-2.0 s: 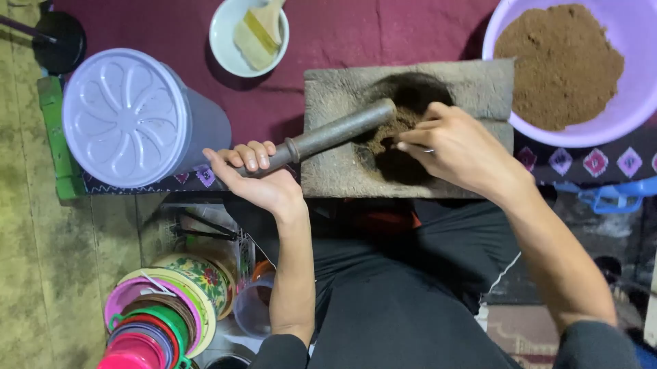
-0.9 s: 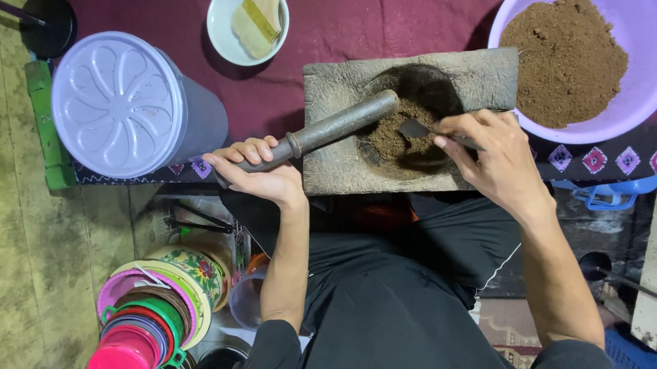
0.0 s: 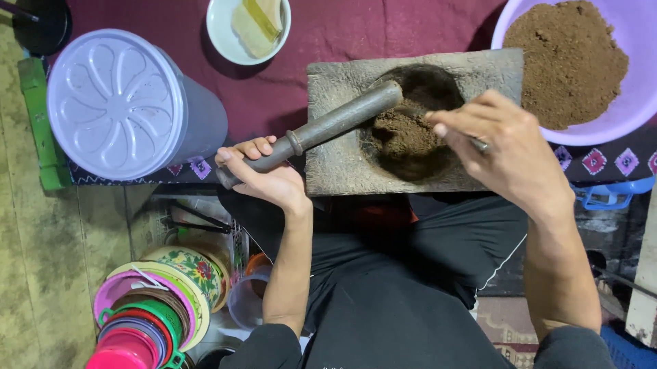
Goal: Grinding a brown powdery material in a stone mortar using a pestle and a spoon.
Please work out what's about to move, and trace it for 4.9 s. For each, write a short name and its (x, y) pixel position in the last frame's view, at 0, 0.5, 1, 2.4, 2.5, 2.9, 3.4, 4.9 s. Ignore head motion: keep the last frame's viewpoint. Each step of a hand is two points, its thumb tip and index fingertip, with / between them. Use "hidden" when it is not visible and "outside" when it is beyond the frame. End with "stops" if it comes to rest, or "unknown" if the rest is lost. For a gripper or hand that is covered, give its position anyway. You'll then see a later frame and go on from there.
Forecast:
metal spoon: (443, 125) (417, 134) (443, 111) (442, 106) (433, 119) (425, 133) (433, 127) (428, 120)
left hand: (222, 152)/(246, 159) (220, 154)/(247, 161) (224, 155)/(248, 161) (224, 151)/(245, 160) (223, 151)/(245, 162) (222, 151)/(245, 163) (222, 151)/(247, 164) (222, 167)/(242, 163)
right hand: (437, 137)/(429, 116) (408, 142)/(402, 127) (434, 118)/(429, 101) (444, 113)/(427, 108) (422, 116)/(409, 111) (420, 133)/(419, 135) (432, 132)/(428, 127) (430, 124)/(412, 125)

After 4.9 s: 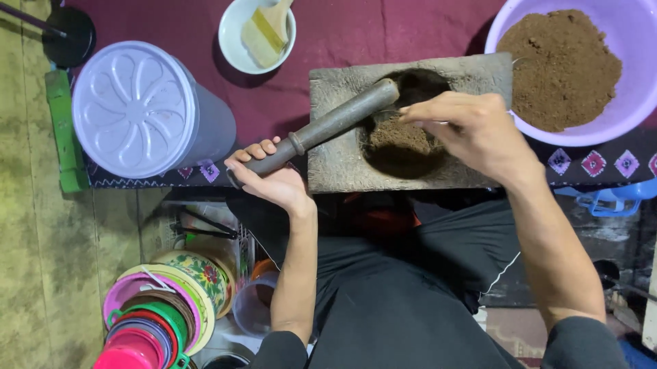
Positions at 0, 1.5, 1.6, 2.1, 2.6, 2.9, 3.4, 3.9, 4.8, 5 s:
dark metal pestle: (313, 134) (344, 132) (351, 127) (405, 132) (417, 152) (403, 157) (404, 159) (390, 157) (385, 145) (387, 161)
metal spoon: (419, 118) (518, 95) (516, 92) (511, 97) (450, 123) (480, 114) (429, 113) (471, 97) (437, 162) (441, 119)
left hand: (228, 164)/(247, 160) (221, 133)/(269, 151) (241, 119)/(290, 144) (413, 127)/(397, 137) (378, 196)/(388, 204) (410, 150)/(399, 176) (378, 182)/(378, 206) (390, 145)/(385, 174) (374, 121)/(372, 156) (366, 169)/(364, 193)
right hand: (421, 122)/(404, 123) (553, 102)/(538, 99) (552, 101)/(537, 100) (547, 109)/(533, 106) (451, 121)/(447, 130) (485, 109)/(481, 114) (428, 124)/(425, 126) (462, 102)/(463, 89) (453, 162)/(436, 153) (450, 127)/(441, 109)

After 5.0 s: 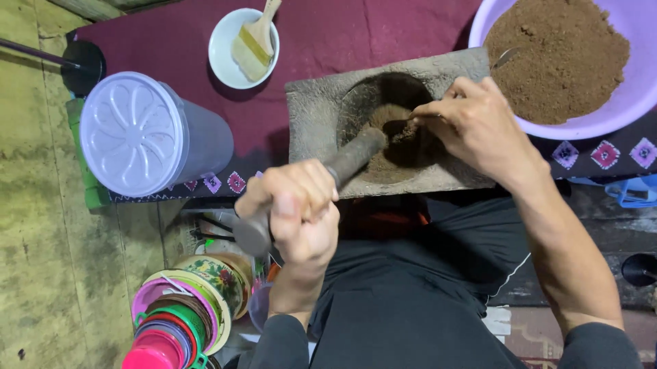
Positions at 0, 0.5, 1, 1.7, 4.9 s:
dark metal pestle: (323, 179) (351, 179) (360, 165) (337, 190) (341, 181)
metal spoon: (416, 121) (412, 120) (437, 105) (418, 114) (418, 125)
left hand: (298, 191)/(305, 211) (347, 173)/(352, 191) (363, 149)/(364, 179) (314, 216)/(327, 233) (283, 195)/(279, 203)
right hand: (426, 128)/(415, 111) (422, 117)/(415, 111) (443, 113)/(436, 111) (417, 111)/(410, 115) (431, 124)/(422, 109)

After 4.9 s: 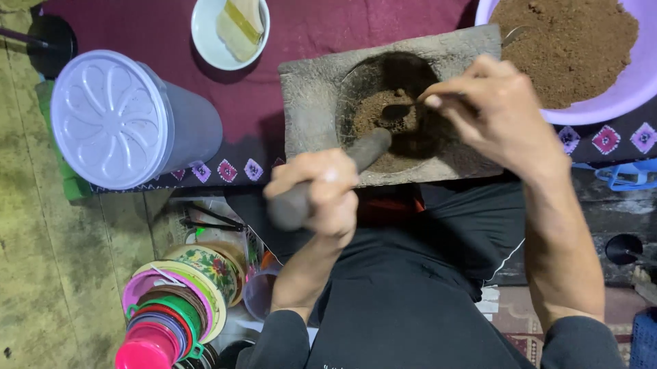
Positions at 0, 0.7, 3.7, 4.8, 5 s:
dark metal pestle: (342, 167) (353, 149) (373, 165) (348, 125) (339, 148)
metal spoon: (421, 106) (450, 133) (447, 83) (406, 154) (417, 117)
left hand: (280, 182)/(275, 191) (349, 131)/(358, 152) (389, 153)/(376, 184) (349, 92)/(348, 138) (334, 143)/(332, 176)
right hand: (435, 105)/(425, 89) (456, 131)/(457, 126) (444, 87)/(443, 74) (418, 153)/(407, 148) (424, 117)/(419, 101)

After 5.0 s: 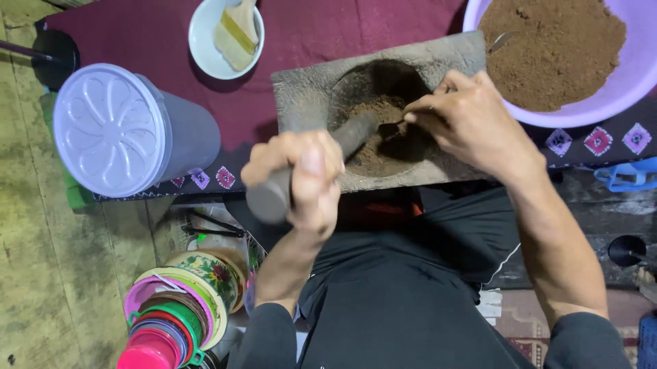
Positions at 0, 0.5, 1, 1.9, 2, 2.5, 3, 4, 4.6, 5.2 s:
dark metal pestle: (323, 154) (336, 181) (339, 146) (342, 160) (335, 156) (330, 167) (347, 161) (326, 166) (333, 153) (336, 132)
metal spoon: (408, 121) (401, 104) (408, 160) (435, 135) (418, 158) (402, 105) (429, 88) (423, 107) (417, 106) (393, 176)
left hand: (317, 149)/(319, 180) (335, 180)/(339, 195) (337, 125)/(349, 152) (334, 155)/(338, 181) (325, 141)/(332, 170) (312, 179)/(316, 206) (355, 140)/(358, 166) (322, 179)/(315, 202) (335, 150)/(332, 172) (338, 117)/(343, 142)
right hand: (414, 121)/(409, 105) (405, 107)/(404, 97) (415, 166)/(414, 158) (441, 140)/(441, 134) (422, 160)/(423, 147) (410, 107)/(404, 96) (426, 88)/(432, 86) (437, 105)/(435, 92) (414, 109)/(422, 108) (410, 177)/(404, 174)

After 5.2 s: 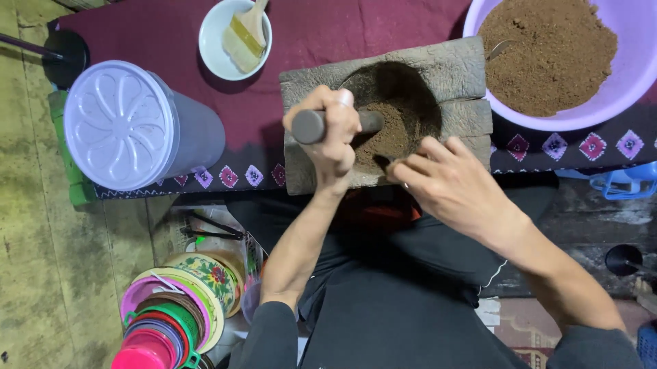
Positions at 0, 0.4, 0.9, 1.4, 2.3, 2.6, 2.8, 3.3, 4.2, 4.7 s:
dark metal pestle: (342, 124) (335, 167) (341, 167) (335, 129) (344, 143) (326, 152) (327, 129) (348, 139) (329, 168) (345, 129)
metal spoon: (394, 172) (416, 87) (418, 108) (398, 170) (422, 80) (414, 127) (390, 161) (403, 106) (424, 105) (435, 114)
left hand: (345, 110)/(348, 134) (331, 192)/(325, 211) (345, 157)/(342, 179) (328, 95)/(330, 137) (352, 127)/(347, 157) (330, 137)/(324, 173) (325, 116)/(323, 156) (342, 127)/(343, 152) (323, 181)/(323, 192) (343, 110)/(345, 145)
right hand: (410, 174)/(405, 171) (415, 92)/(418, 85) (411, 113)/(425, 109) (407, 172)/(412, 167) (417, 78)/(426, 77) (412, 135)/(415, 139) (399, 161)/(401, 168) (405, 107)/(411, 102) (412, 108)/(427, 114) (446, 125)/(437, 132)

